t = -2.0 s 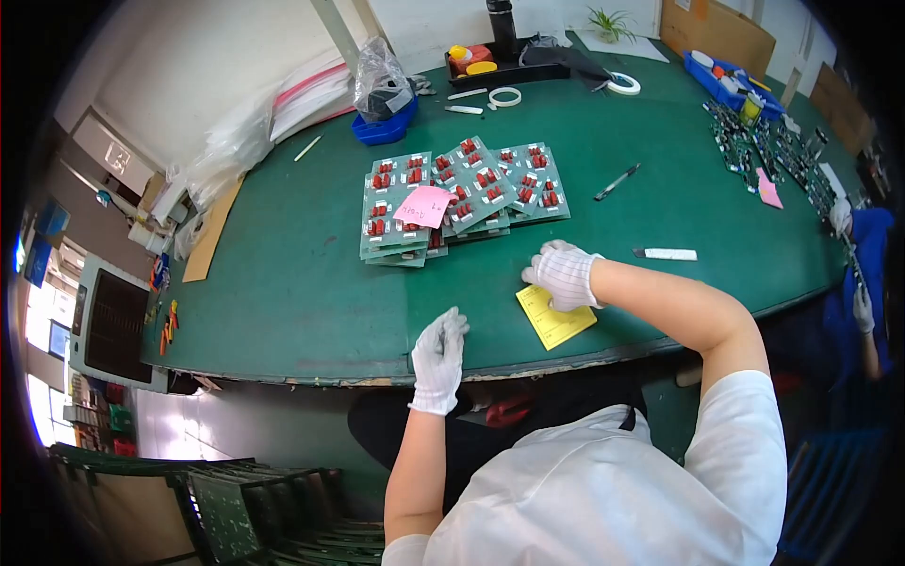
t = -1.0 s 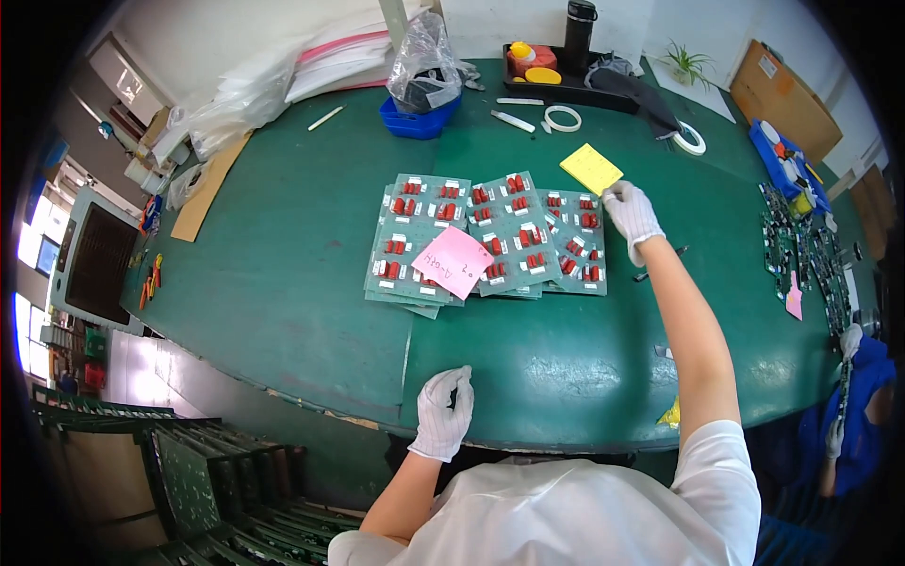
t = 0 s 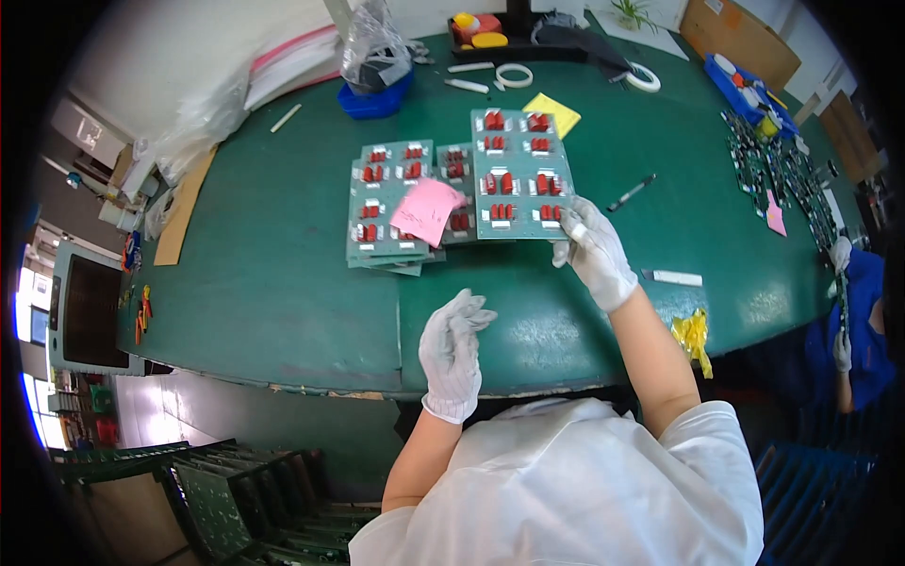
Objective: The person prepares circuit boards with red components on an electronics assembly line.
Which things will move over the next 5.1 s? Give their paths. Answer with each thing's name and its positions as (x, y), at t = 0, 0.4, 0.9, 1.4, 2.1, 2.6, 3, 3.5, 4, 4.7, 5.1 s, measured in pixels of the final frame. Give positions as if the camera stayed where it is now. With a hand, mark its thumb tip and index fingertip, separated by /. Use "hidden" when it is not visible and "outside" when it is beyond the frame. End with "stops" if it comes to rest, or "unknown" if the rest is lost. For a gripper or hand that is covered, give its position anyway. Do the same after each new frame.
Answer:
green circuit board with red components: (519, 173) (557, 289) (561, 350) (553, 352) (540, 359) (540, 352) (535, 353) (525, 352) (513, 353) (517, 354) (523, 349)
left hand: (460, 321)/(455, 288) (495, 335)/(476, 307) (459, 325)/(494, 323) (455, 321)/(501, 317) (444, 325)/(495, 322) (432, 323)/(471, 316) (434, 321)/(485, 317) (423, 327)/(470, 320) (412, 331)/(448, 325) (412, 330)/(450, 323) (411, 323)/(470, 310)
right hand: (568, 215)/(554, 204) (569, 363)/(576, 336) (647, 296)/(622, 284) (636, 299)/(610, 289) (644, 322)/(617, 299) (641, 320)/(613, 299) (620, 333)/(609, 305) (592, 349)/(600, 308) (580, 340)/(581, 305) (605, 333)/(592, 303) (613, 309)/(585, 292)

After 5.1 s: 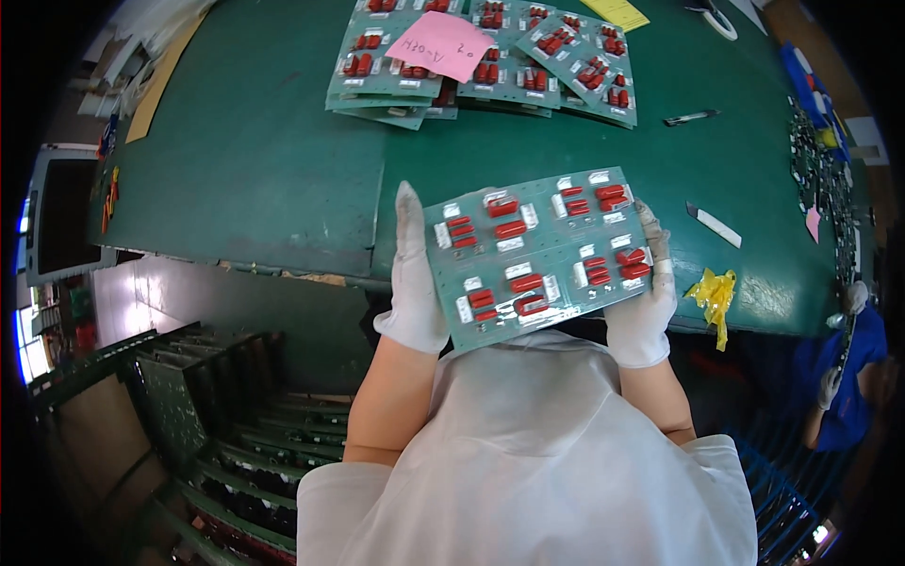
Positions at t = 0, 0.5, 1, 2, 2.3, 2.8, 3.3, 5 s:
left hand: (394, 189)/(477, 188) (397, 191)/(495, 189) (408, 200)/(503, 201) (399, 196)/(500, 191) (398, 194)/(491, 191) (390, 199)/(490, 190) (398, 198)/(483, 194) unknown
right hand: (662, 236)/(630, 205) (670, 239)/(644, 204) (632, 256)/(646, 219) (676, 244)/(643, 210) (674, 245)/(642, 208) (675, 249)/(643, 210) (678, 254)/(650, 212) (675, 275)/(629, 225)

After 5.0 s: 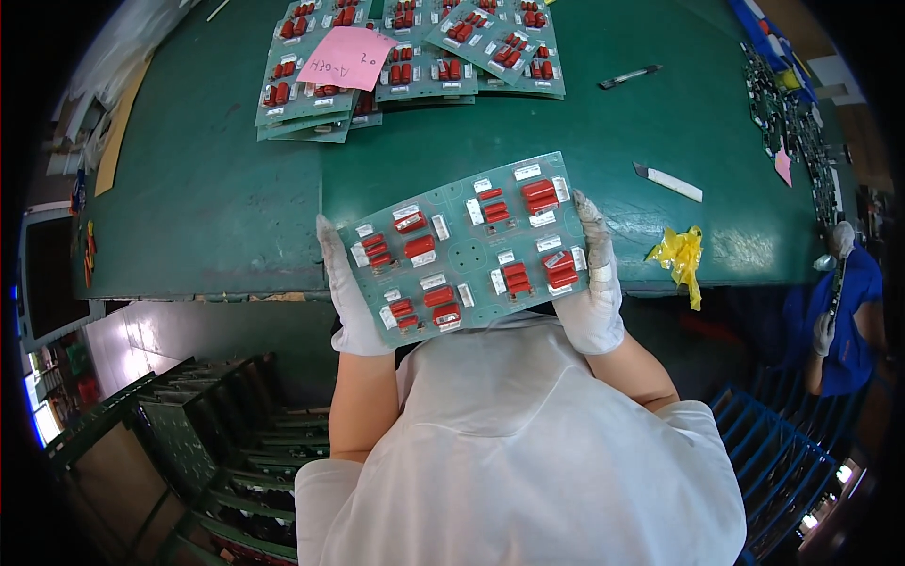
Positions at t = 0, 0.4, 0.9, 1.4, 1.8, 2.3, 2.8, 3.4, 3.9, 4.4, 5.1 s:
green circuit board with red components: (462, 246) (464, 243) (466, 239) (466, 242) (465, 245) (473, 248) (481, 235) stops
right hand: (616, 242)/(567, 197) (611, 225)/(565, 189) (589, 226)/(563, 183) (547, 239)/(566, 188) (571, 234)/(565, 191) (603, 226)/(574, 187) (619, 215)/(581, 180) (584, 222)/(575, 186) (621, 215)/(583, 182) stops

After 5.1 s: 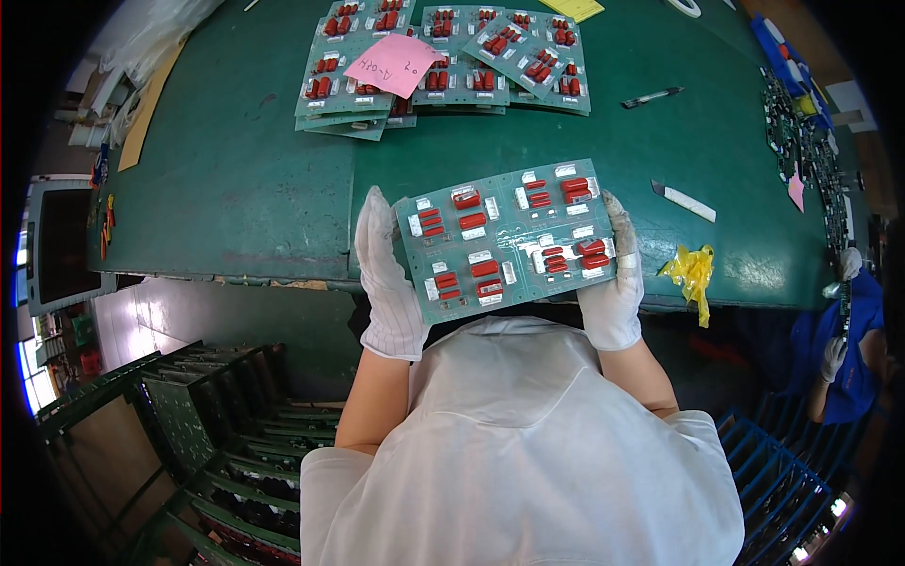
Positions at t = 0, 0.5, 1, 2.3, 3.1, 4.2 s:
green circuit board with red components: (506, 238) (506, 236) (508, 236) (504, 248) (516, 270) (485, 266)
left hand: (423, 238)/(385, 200) (430, 239)/(392, 202) (427, 238)/(386, 201) (431, 247)/(435, 233) (450, 281)/(453, 236) unknown
right hand: (631, 228)/(603, 196) (575, 248)/(594, 200) (652, 227)/(594, 195) (685, 226)/(592, 192) (677, 231)/(594, 186) (587, 293)/(601, 210)

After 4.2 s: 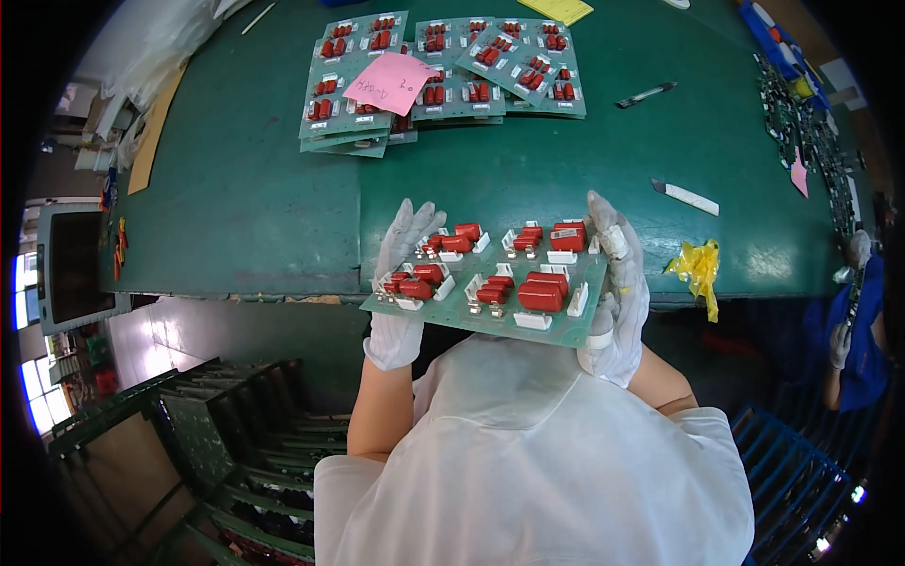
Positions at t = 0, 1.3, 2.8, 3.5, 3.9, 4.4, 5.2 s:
right hand: (588, 296)/(597, 213) (596, 282)/(594, 231) (639, 231)/(571, 271) (637, 238)/(581, 279) (636, 239)/(586, 288) (635, 238)/(582, 288) (615, 243)/(577, 255)

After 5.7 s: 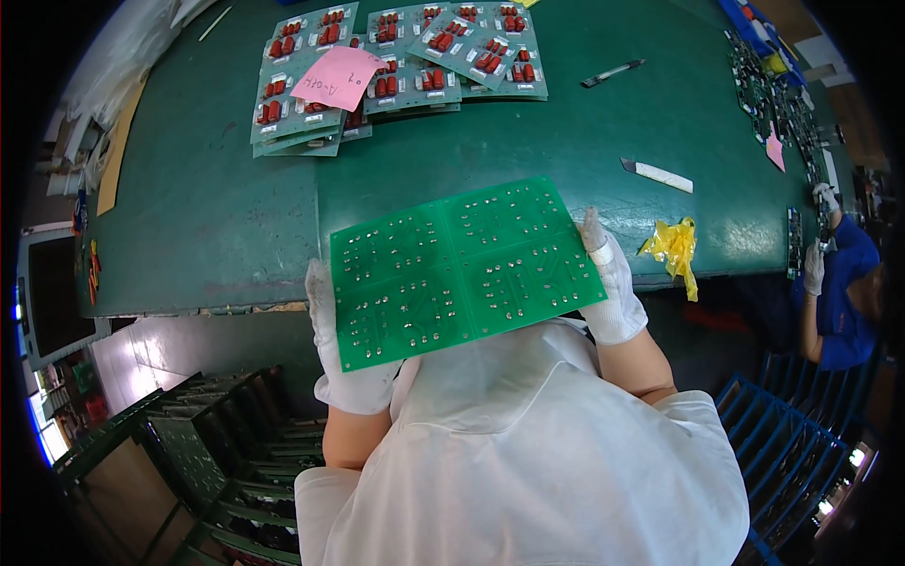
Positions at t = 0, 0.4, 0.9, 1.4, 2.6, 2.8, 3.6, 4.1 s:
green circuit board with red components: (461, 266) (460, 265) (460, 266) (479, 255) (478, 270) (479, 270) (495, 274) (485, 276)
left hand: (309, 276)/(362, 244) (313, 270)/(362, 235) (314, 270)/(359, 236) (340, 265)/(400, 235) (314, 276)/(396, 239) (314, 280)/(407, 237) (311, 294)/(437, 245) (329, 307)/(417, 254)
right hand: (579, 223)/(539, 230) (582, 211)/(550, 257) (587, 217)/(538, 252) (611, 196)/(552, 199) (614, 204)/(561, 194) (615, 204)/(561, 195) (625, 215)/(575, 196) (619, 217)/(567, 202)

